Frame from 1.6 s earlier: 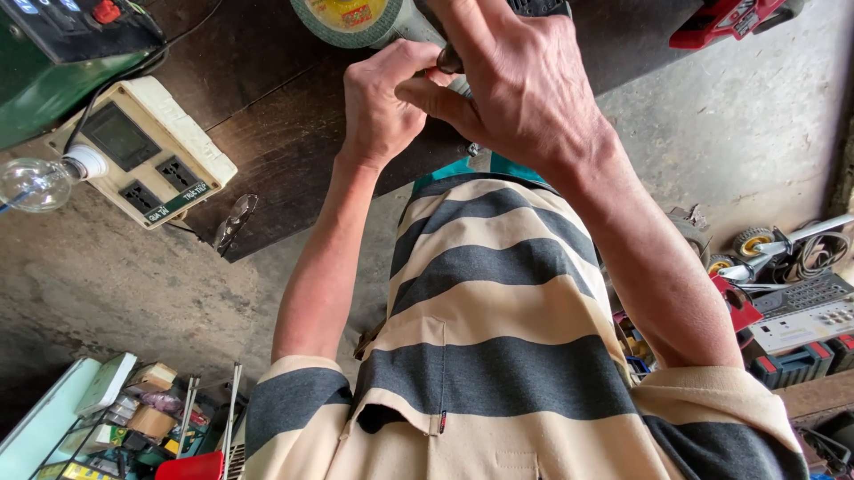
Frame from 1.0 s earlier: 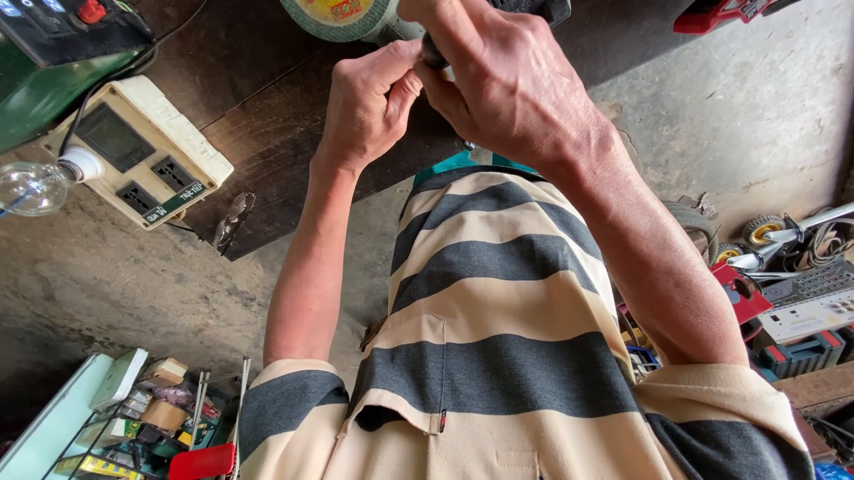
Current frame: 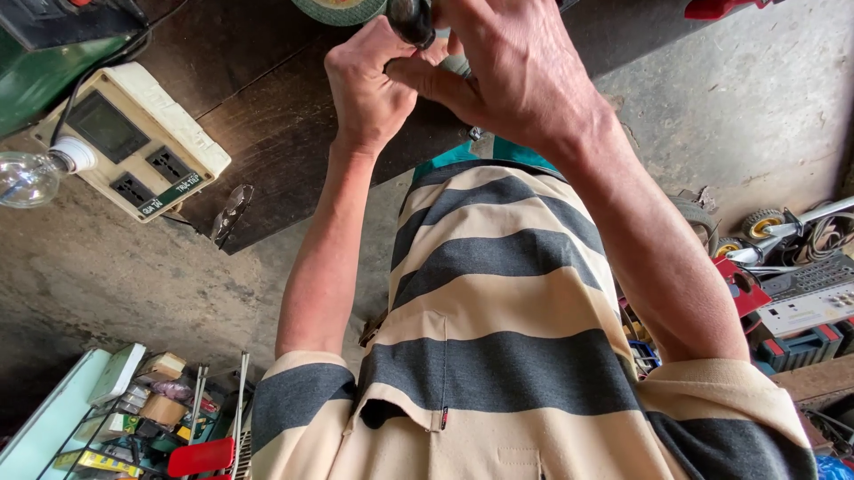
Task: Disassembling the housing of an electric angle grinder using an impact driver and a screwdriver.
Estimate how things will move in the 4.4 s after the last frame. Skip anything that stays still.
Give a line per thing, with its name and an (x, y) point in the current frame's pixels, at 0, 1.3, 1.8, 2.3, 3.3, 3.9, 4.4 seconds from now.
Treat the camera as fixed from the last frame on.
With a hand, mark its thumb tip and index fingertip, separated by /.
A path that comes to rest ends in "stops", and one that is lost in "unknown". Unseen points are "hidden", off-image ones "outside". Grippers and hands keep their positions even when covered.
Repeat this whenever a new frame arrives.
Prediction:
angle grinder with green disc: (374, 11) (407, 11) outside (376, 6) (354, 90) (346, 100) (342, 103)
black-handled screwdriver: (414, 27) (532, 139) (533, 147) (530, 143) (442, 122) (438, 130) (433, 134)
left hand: (437, 43)/(432, 54) (441, 76)/(425, 49) (379, 77)/(330, 17) (411, 107)/(371, 36) (421, 172)/(379, 107) (408, 185)/(366, 113) (398, 191)/(354, 114)
right hand: (394, 61)/(436, 26) (532, 109)/(519, 129) (523, 126)/(505, 143) (515, 136)/(518, 139) (393, 144)/(426, 130) (390, 154)/(422, 136) (387, 154)/(418, 145)

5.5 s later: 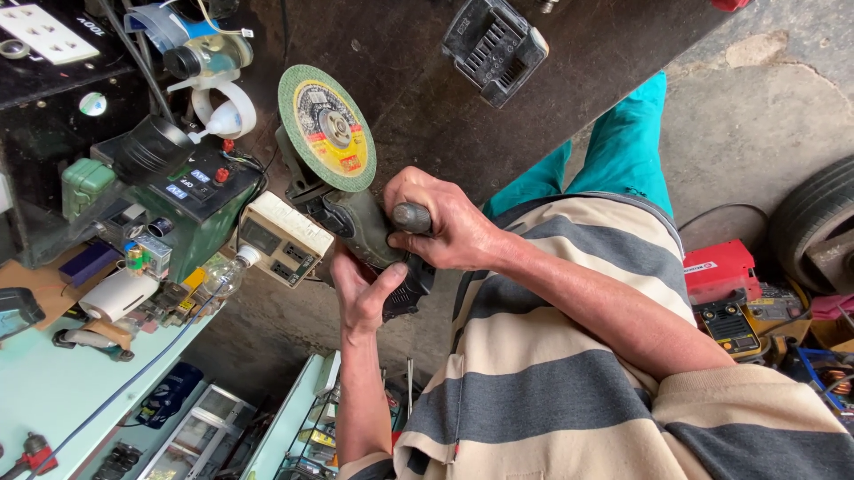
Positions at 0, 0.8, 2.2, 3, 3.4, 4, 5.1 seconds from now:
angle grinder with green disc: (352, 213) (356, 216) (359, 206) (342, 199) (338, 204) stops
black-handled screwdriver: (416, 221) (428, 194) (463, 204) (439, 201) (439, 219) (437, 218) (453, 190)
left hand: (407, 262)/(373, 211) (411, 266)/(368, 215) (423, 250)/(414, 213) (399, 233)/(379, 201) (396, 239)/(386, 212) (391, 240)/(363, 206) (392, 237)/(359, 208)
right hand: (382, 239)/(399, 229) (399, 231)/(417, 217) (436, 205)/(440, 189) (452, 208)/(475, 169) (450, 221)/(473, 198) (448, 239)/(456, 201) (459, 187)/(464, 167)

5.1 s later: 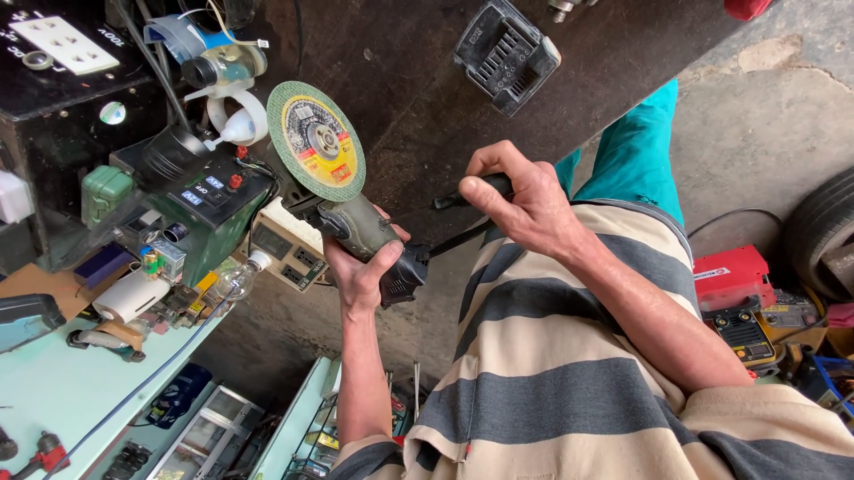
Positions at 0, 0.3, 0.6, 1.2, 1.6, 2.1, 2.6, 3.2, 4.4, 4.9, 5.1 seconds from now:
angle grinder with green disc: (343, 213) (343, 208) (343, 203) (343, 162) (354, 166) (366, 201) (355, 230) (327, 236) (317, 231) (319, 223) (323, 216)
black-handled screwdriver: (460, 196) (455, 192) (456, 185) (475, 144) (473, 125) (467, 134) (467, 134) hidden (470, 177) (440, 185) (412, 226)
left hand: (400, 242)/(367, 213) (401, 237)/(357, 204) (401, 232)/(349, 196) (391, 188)/(333, 163) (413, 196)/(382, 179) (411, 240)/(362, 218) (406, 259)/(358, 236) (367, 288)/(358, 236) (372, 236)/(303, 206) (368, 226)/(306, 204) (368, 225)/(307, 200)
right hand: (467, 193)/(472, 173) (466, 188)/(472, 162) (472, 168)/(469, 166) (477, 151)/(490, 146) (461, 146)/(478, 133) (397, 192)/(376, 195) (419, 173)/(380, 189) (462, 158)/(443, 152) (450, 195)/(426, 225) (447, 197)/(422, 227) (427, 215)/(407, 255)

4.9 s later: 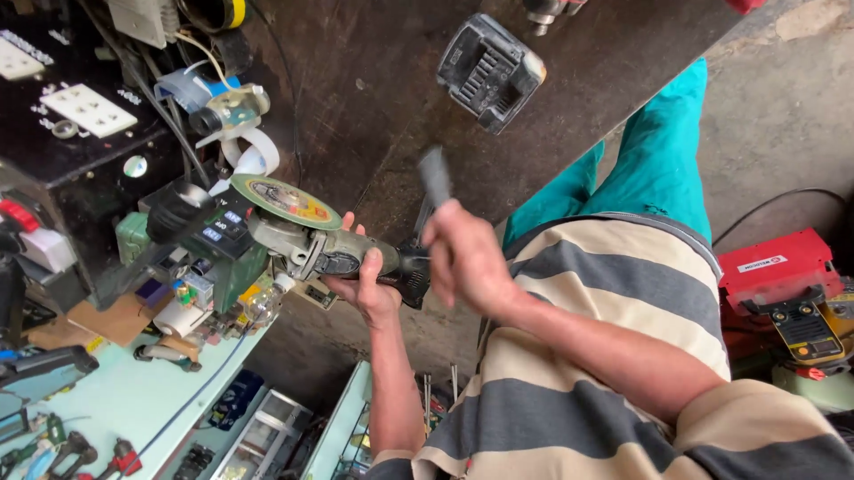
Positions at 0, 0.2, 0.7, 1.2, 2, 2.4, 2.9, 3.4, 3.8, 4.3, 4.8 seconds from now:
angle grinder with green disc: (330, 249) (333, 242) (325, 238) (327, 241) (345, 250) (348, 252) (353, 267) (361, 261) (363, 255) (381, 254) (378, 256)
black-handled screwdriver: (440, 207) (415, 250) (416, 254) (449, 215) (441, 184) (433, 204) (429, 227) (423, 262) (425, 266) (419, 278) (409, 291)
left hand: (377, 249)/(317, 231) (376, 248)/(317, 227) (370, 246)/(335, 221) (365, 249)/(338, 221) (379, 260)/(322, 234) (386, 261)/(331, 246) (368, 300)/(368, 243) (389, 282)/(377, 241) (382, 276)/(375, 239) (392, 273)/(387, 243) (386, 279)/(384, 245)
right hand: (450, 217)/(427, 249) (431, 237)/(414, 278) (422, 249)/(415, 283) (433, 243)/(424, 277) (440, 195)/(420, 224) (426, 226)/(412, 258) (417, 247)/(421, 248) (408, 277)/(397, 261) (405, 274)/(402, 262) (412, 283)/(418, 278) (411, 296)/(410, 285)

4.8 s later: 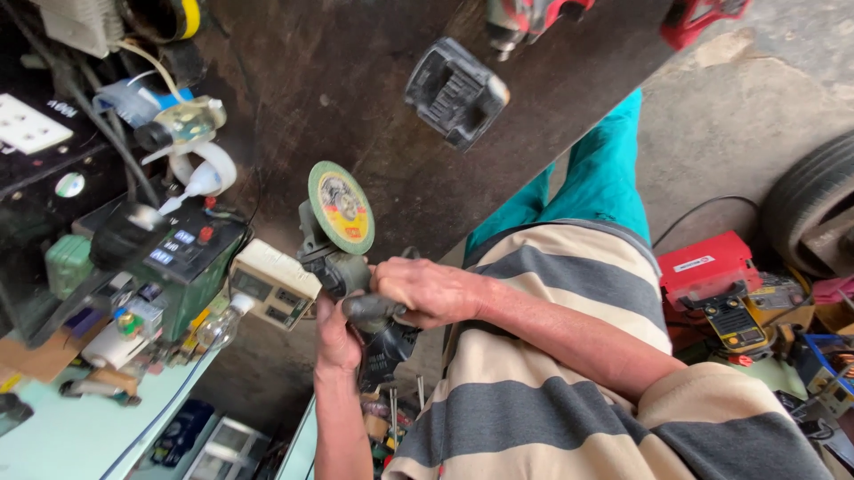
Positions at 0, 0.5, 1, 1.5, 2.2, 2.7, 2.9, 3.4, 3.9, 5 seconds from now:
angle grinder with green disc: (350, 273) (331, 289) (319, 292) (331, 272) (344, 266) (333, 275) (332, 278) (335, 283) (338, 282) (329, 264)
black-handled screwdriver: (384, 308) (440, 241) (435, 285) (423, 222) (420, 246) (431, 263) (431, 258) (430, 260) (434, 248) (429, 236)
left hand: (357, 296)/(354, 262) (350, 322)/(359, 271) (344, 318)/(328, 254) (348, 305)/(356, 253) (369, 285)/(360, 252) (358, 294)/(351, 257) (362, 294)/(350, 256) (363, 296)/(348, 263) (358, 297)/(351, 268) (353, 272)/(326, 246)
right hand: (386, 313)/(384, 302) (400, 260)/(401, 269) (382, 290)/(384, 284) (377, 255)/(397, 246) (428, 242)/(438, 220) (452, 259)/(467, 235) (456, 249)/(471, 231) (444, 237)/(455, 234) (444, 236)/(449, 210) (443, 229)/(444, 209)

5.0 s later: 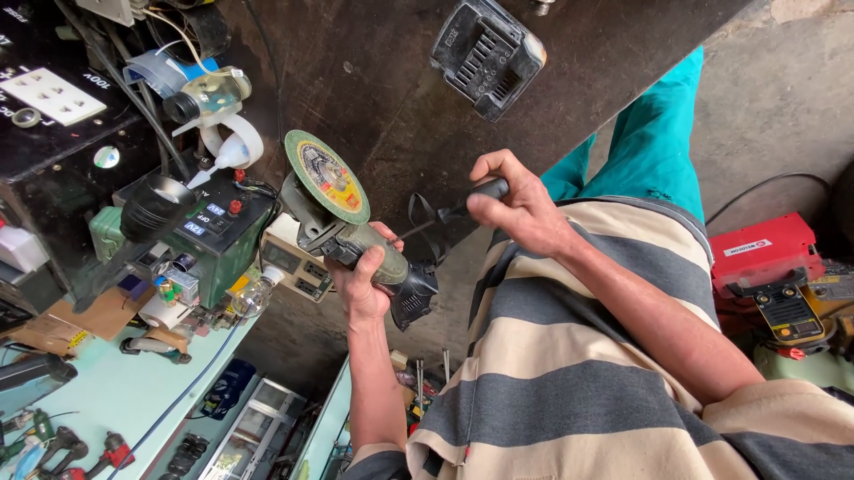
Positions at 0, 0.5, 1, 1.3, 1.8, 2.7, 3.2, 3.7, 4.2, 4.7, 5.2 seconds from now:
angle grinder with green disc: (352, 237) (348, 234) (349, 236) (348, 237) (347, 236) (326, 205) (310, 238) (315, 242) (328, 242) (330, 239) (338, 253)
black-handled screwdriver: (454, 211) (456, 212) (453, 212) (452, 214) (445, 210) (457, 190) (438, 240) (436, 243) (437, 252) (445, 216) (438, 267)
left hand: (376, 247)/(350, 219) (367, 241)/(357, 217) (363, 245)/(361, 219) (363, 244)/(361, 217) (365, 243)/(351, 218) (345, 216)/(348, 194) (326, 262)/(323, 210) (336, 269)/(326, 221) (357, 261)/(345, 224) (358, 256)/(351, 221) (341, 283)/(356, 234)
right hand: (468, 204)/(470, 182) (464, 201)/(471, 191) (459, 215)/(468, 187) (458, 217)/(468, 189) (457, 214)/(458, 189) (476, 197)/(482, 175) (462, 241)/(457, 229) (466, 240)/(456, 233) (445, 259)/(444, 254) (454, 226)/(454, 217) (440, 263)/(433, 254)

